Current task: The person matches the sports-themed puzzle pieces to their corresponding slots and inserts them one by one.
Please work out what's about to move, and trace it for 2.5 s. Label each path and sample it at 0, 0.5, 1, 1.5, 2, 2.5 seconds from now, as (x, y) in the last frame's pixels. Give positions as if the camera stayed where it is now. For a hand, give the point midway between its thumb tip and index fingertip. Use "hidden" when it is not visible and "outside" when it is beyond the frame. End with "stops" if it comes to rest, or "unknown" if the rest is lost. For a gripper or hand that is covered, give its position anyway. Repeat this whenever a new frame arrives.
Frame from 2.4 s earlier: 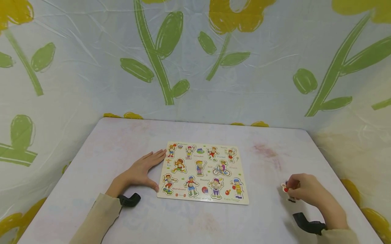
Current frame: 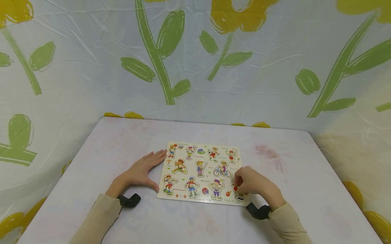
right hand: (245, 190) (244, 190) (244, 190) (242, 184) (248, 165) (263, 145)

